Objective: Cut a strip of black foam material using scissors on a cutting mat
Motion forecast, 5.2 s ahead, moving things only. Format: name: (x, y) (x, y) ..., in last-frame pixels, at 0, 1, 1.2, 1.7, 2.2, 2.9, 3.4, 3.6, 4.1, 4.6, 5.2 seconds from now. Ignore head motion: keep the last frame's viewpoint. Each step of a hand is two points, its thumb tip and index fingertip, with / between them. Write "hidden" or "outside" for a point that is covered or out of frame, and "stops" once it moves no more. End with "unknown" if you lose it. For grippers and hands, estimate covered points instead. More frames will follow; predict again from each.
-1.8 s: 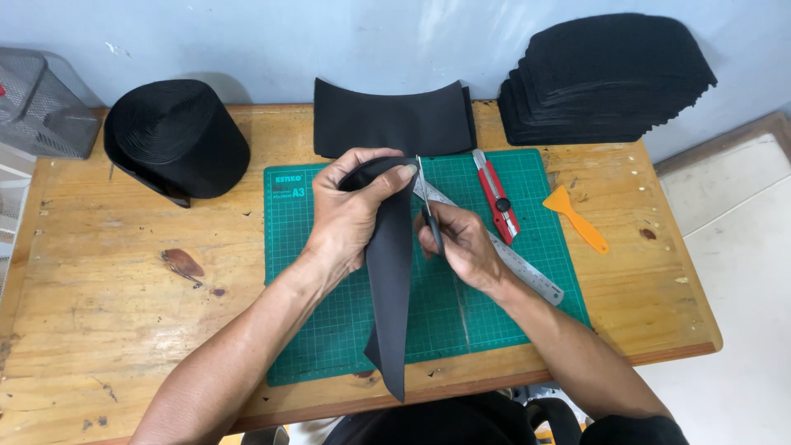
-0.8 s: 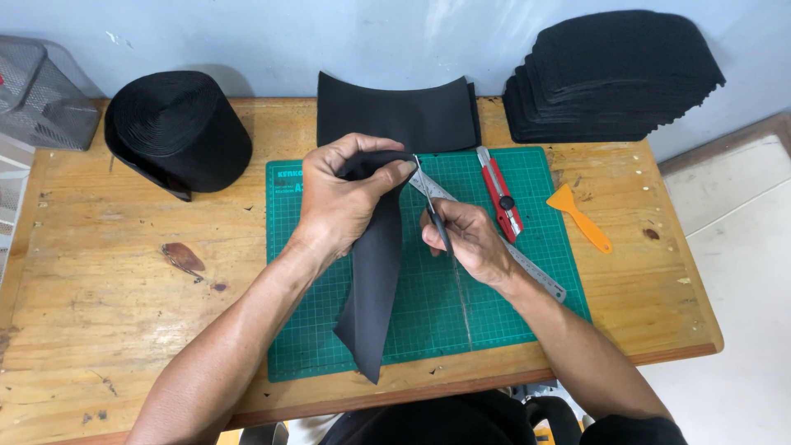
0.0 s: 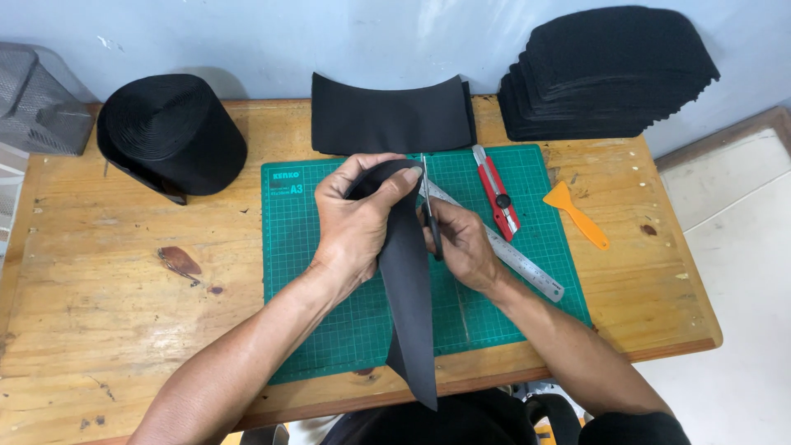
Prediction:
black foam strip: (405, 263) (412, 271) (413, 273) (414, 272) (401, 270) (375, 270) (353, 267) (349, 268) (350, 266) (352, 265) (336, 268)
black-handled scissors: (429, 208) (433, 207) (434, 209) (437, 206) (435, 211) (432, 216) (426, 217) (428, 217) (425, 220) stops
left hand: (416, 170)/(401, 154) (424, 176)/(410, 162) (427, 178)/(411, 164) (428, 176)/(413, 167) (427, 177)/(414, 160) (419, 179)/(412, 157) (410, 185)/(407, 159) (413, 186)/(409, 159) (410, 188)/(407, 159) (408, 186)/(406, 161) (398, 186)/(399, 158)
right hand: (415, 228)/(426, 245) (413, 224)/(408, 228) (409, 225)/(404, 228) (414, 225)/(403, 216) (413, 228)/(411, 229) (416, 240)/(417, 251) (415, 247)/(418, 259) (417, 245)/(418, 258) (414, 247)/(416, 260) stops

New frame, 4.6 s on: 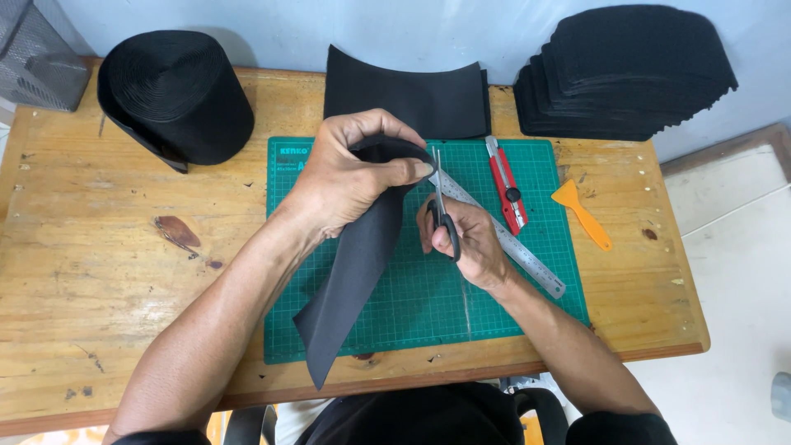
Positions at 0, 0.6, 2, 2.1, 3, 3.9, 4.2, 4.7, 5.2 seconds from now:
black foam strip: (365, 245) (349, 246) (343, 246) (341, 246) (337, 246) (380, 227) (388, 226) (397, 233) (404, 238)
black-handled scissors: (440, 204) (437, 206) (433, 208) (434, 210) (430, 211) (478, 178) (485, 177) (457, 195) (458, 196)
left hand: (429, 167)/(429, 141) (419, 166)/(423, 137) (413, 170)/(421, 142) (412, 171)/(420, 142) (401, 167)/(411, 138) (417, 129)/(411, 118) (417, 127)/(405, 109) (442, 151)/(432, 124) (448, 153)/(440, 132)
right hand: (429, 231)/(427, 246) (428, 236)/(428, 250) (424, 238)/(427, 252) (427, 240)/(427, 253) (420, 237)/(429, 253) (469, 201)/(455, 219) (475, 201)/(459, 217) (446, 228)/(437, 231) (446, 220)/(427, 222)

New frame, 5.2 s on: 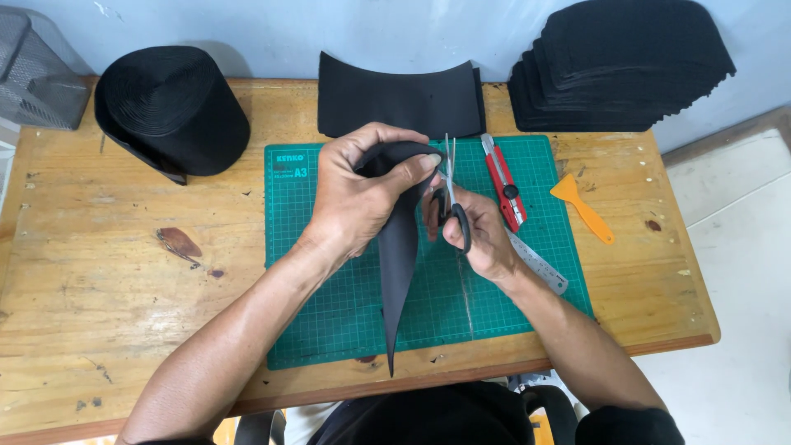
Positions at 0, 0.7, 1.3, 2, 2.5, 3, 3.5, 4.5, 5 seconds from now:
black foam strip: (398, 241) (399, 239) (395, 239) (396, 240) (393, 241) (385, 242) (380, 241) (353, 244) (348, 245)
black-handled scissors: (451, 197) (443, 198) (440, 198) (441, 199) (443, 200) (442, 204) (442, 206) (434, 215) (431, 216)
left hand: (437, 155)/(429, 134) (428, 156)/(422, 135) (427, 157)/(423, 138) (427, 159)/(424, 138) (426, 162)/(425, 142) (427, 166)/(427, 146) (425, 169)/(427, 149) (405, 180)/(410, 161) (402, 182)/(408, 160)
right hand: (440, 221)/(423, 223) (432, 227)/(428, 240) (427, 227)/(428, 242) (428, 227)/(426, 242) (430, 229)/(431, 242) (430, 234)/(431, 244) (430, 238)/(433, 248) (426, 248)/(434, 254) (421, 251)/(435, 260)

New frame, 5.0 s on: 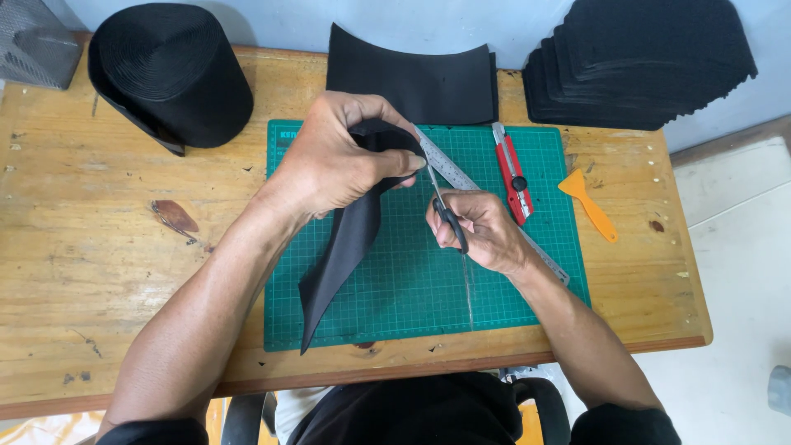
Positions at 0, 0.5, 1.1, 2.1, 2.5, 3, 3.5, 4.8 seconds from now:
black foam strip: (356, 226) (362, 213) (388, 205) (399, 214) (411, 215) (410, 212) (396, 213) (377, 209)
black-handled scissors: (441, 201) (462, 181) (463, 184) (456, 186) (458, 188) (455, 186) (453, 190) (445, 193)
left hand: (416, 163)/(424, 140) (416, 139)/(417, 117) (431, 120)/(420, 88) (449, 134)/(429, 121) (448, 129)/(421, 123) (443, 129)/(419, 121) (440, 135)/(416, 122) (422, 141)/(409, 123)
right hand: (430, 236)/(443, 246) (450, 211)/(450, 230) (454, 218)/(453, 231) (445, 213)/(440, 230) (445, 215)/(443, 234) (439, 213)/(444, 233) (442, 216)/(445, 238) (430, 219)/(453, 236)

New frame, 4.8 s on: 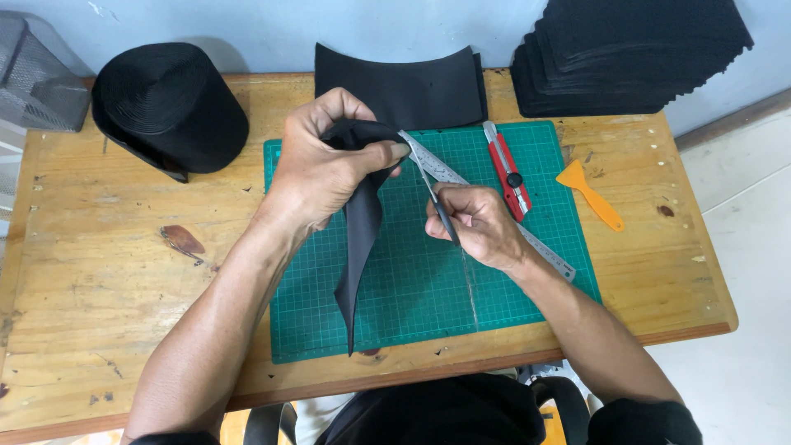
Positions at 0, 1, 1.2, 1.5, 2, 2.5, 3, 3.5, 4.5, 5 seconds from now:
black foam strip: (363, 219) (394, 217) (394, 218) (388, 217) (371, 217) (368, 217) (369, 217) (367, 216) (387, 216) (398, 215)
left hand: (402, 150)/(387, 133) (414, 135)/(390, 134) (416, 135)/(391, 132) (422, 138)/(395, 130) (410, 144)/(389, 130) (403, 147)/(387, 131) (404, 147)/(390, 132) (399, 145)/(387, 131) (419, 136)/(394, 134) (414, 134)/(392, 135)
right hand: (420, 225)/(446, 239) (425, 212)/(430, 231) (421, 211)/(430, 232) (424, 213)/(434, 235) (425, 221)/(441, 239) (416, 224)/(444, 239) (417, 223)/(438, 240) (417, 219)/(444, 237) (420, 211)/(434, 231) (419, 210)/(429, 228)

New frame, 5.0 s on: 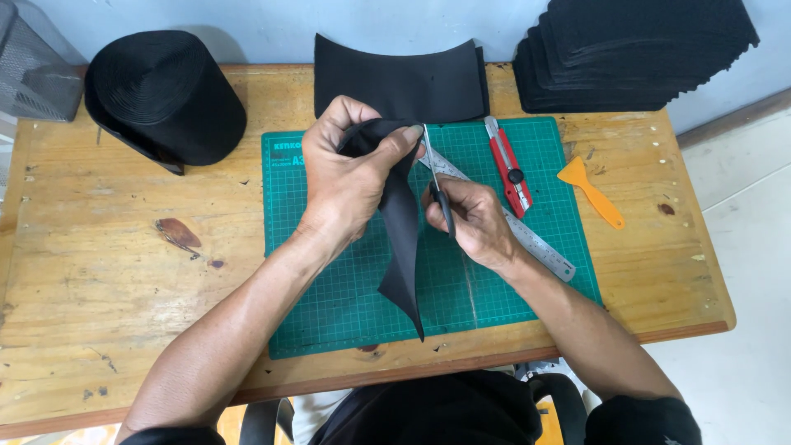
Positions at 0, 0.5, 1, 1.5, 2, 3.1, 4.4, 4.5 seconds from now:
black foam strip: (399, 210) (402, 212) (402, 210) (395, 255) (382, 165) (411, 214) stops
black-handled scissors: (436, 184) (436, 184) (454, 169) (483, 139) (494, 147) (452, 163) (451, 167) (481, 155)
left hand: (417, 127)/(394, 129) (418, 127)/(393, 129) (419, 127)/(396, 126) (450, 174)/(435, 156) (353, 71)/(325, 91) (410, 120)/(378, 119) (419, 130)/(388, 132) (422, 132)/(390, 134)
right hand: (420, 205)/(429, 224) (421, 206)/(429, 227) (440, 188)/(440, 209) (452, 169)/(483, 146) (473, 171)/(466, 160) (448, 186)/(455, 199) (441, 185)/(450, 207) (465, 179)/(458, 192)

